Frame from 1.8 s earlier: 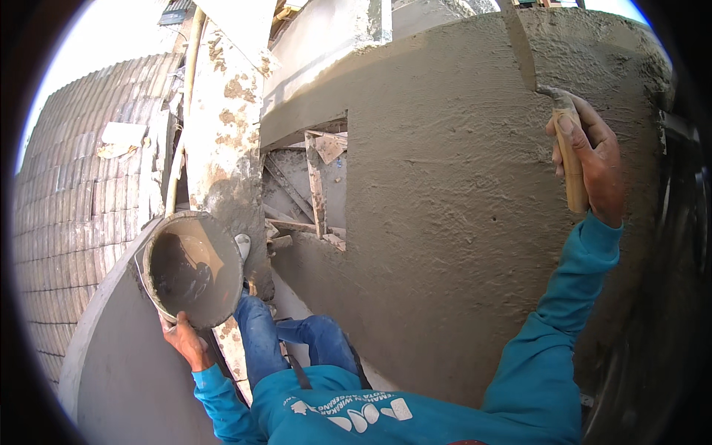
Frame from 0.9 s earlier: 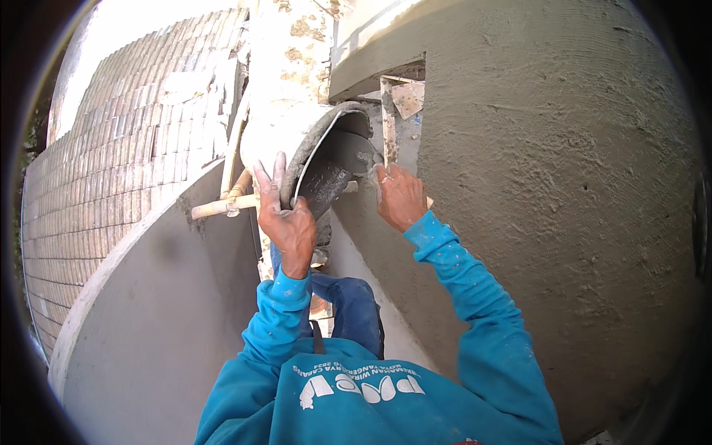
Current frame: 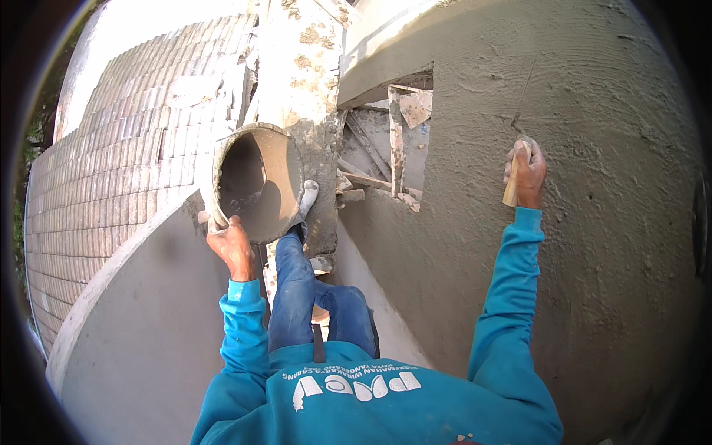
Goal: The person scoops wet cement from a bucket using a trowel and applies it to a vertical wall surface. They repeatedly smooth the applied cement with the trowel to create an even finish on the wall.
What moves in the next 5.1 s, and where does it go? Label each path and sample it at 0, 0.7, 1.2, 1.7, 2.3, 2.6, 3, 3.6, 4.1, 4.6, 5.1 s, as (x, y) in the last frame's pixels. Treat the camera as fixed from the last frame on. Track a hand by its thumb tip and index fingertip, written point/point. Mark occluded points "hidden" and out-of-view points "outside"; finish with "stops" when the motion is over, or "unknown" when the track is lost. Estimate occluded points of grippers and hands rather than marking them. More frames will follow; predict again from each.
grey cement bucket: (255, 184) (368, 213) (304, 178) (311, 203) (378, 249) (375, 246) (349, 227) (376, 262) (384, 276) (320, 209) (340, 223)
wooden-handled trowel: (517, 128) (387, 236) (434, 191) (536, 230) (401, 245) (370, 267) (517, 301) (426, 295) (389, 284) (485, 259) (584, 304)
left hand: (234, 217)/(226, 207) (347, 242)/(327, 201) (279, 209)/(261, 194) (287, 231)/(280, 221) (349, 274)/(337, 234) (338, 266)/(328, 236) (316, 253)/(311, 243) (353, 290)/(331, 253) (358, 296)/(343, 261) (288, 248)/(275, 227) (308, 255)/(291, 233)
right hand: (515, 143)/(512, 141) (395, 257)/(397, 237) (452, 210)/(450, 191) (535, 259)/(545, 234) (414, 268)/(414, 248) (382, 291)/(392, 273) (517, 329)/(523, 303) (430, 323)/(441, 308) (397, 306)/(402, 290) (501, 300)/(516, 248) (572, 332)/(587, 304)

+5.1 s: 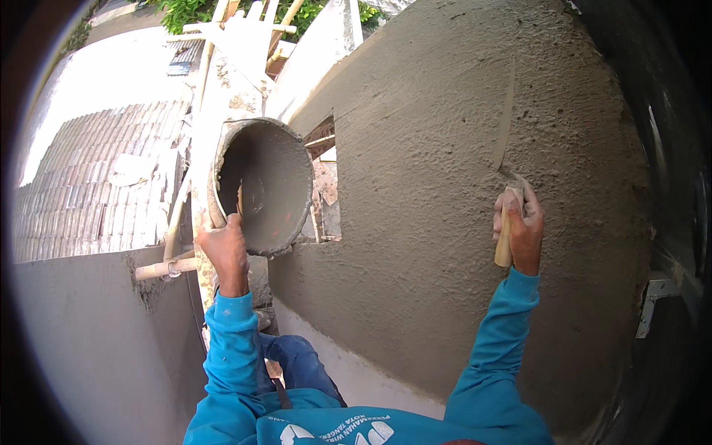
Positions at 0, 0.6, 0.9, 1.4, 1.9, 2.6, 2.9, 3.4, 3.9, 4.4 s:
grey cement bucket: (261, 186) (312, 224) (297, 234) (249, 217) (258, 245) (257, 220) (248, 185) (230, 157) (226, 167) (238, 173)
wooden-handled trowel: (501, 169) (335, 249) (296, 275) (545, 188) (330, 346) (223, 260) (241, 182) stops
pinkish water bucket: hidden hidden hidden hidden hidden (270, 350) (270, 350) (270, 350) (255, 362) (260, 363)
left hand: (234, 217)/(220, 205) (291, 260)/(265, 212) (264, 265)/(243, 232) (216, 247)/(202, 231) (215, 270)/(209, 253) (203, 249)/(201, 244) (196, 215)/(197, 212) (202, 166)/(197, 166) (200, 172)/(198, 181) (209, 229)/(197, 230)
right hand: (509, 194)/(507, 176) (359, 273)/(351, 252) (318, 302)/(320, 282) (536, 220)/(530, 203) (344, 359)/(344, 347) (250, 288)/(260, 271) (280, 309)/(283, 301) (276, 380)/(279, 378) (263, 383)/(281, 381) (280, 372)/(282, 372)

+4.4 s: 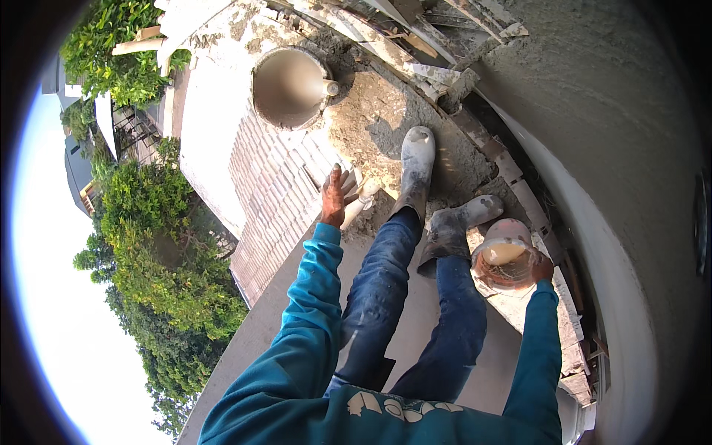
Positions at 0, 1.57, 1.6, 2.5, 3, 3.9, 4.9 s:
pinkish water bucket: (505, 257) (537, 298) (537, 293) (555, 296) (545, 303) (554, 308) (554, 318)
left hand: (335, 168)/(336, 167) (500, 296)/(511, 279) (500, 292)/(510, 276) (513, 300)/(522, 286) (512, 299)/(518, 284) (509, 318)/(520, 297) (491, 333)/(504, 288)
right hand: (533, 258)/(536, 254) (583, 333)/(583, 333) (606, 361)/(606, 362) (616, 358)/(616, 366) (598, 390)/(603, 365) (577, 339)/(574, 317) (539, 284)/(533, 264)

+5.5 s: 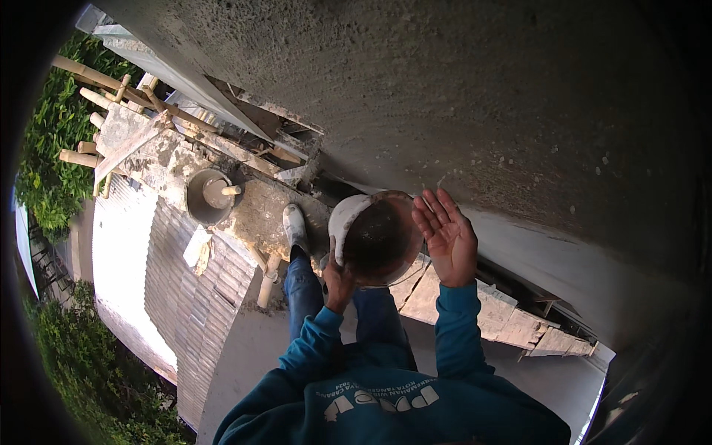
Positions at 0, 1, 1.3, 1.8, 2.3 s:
pinkish water bucket: (375, 238) (372, 240) (356, 241) (361, 235) (358, 235)
left hand: (351, 261)/(334, 236) (345, 267)/(327, 242) (336, 266)/(317, 246) stops
right hand: (459, 214)/(441, 196) (373, 240)/(364, 236) (408, 185)/(387, 165) (360, 230)/(353, 228) (536, 124)/(507, 90)

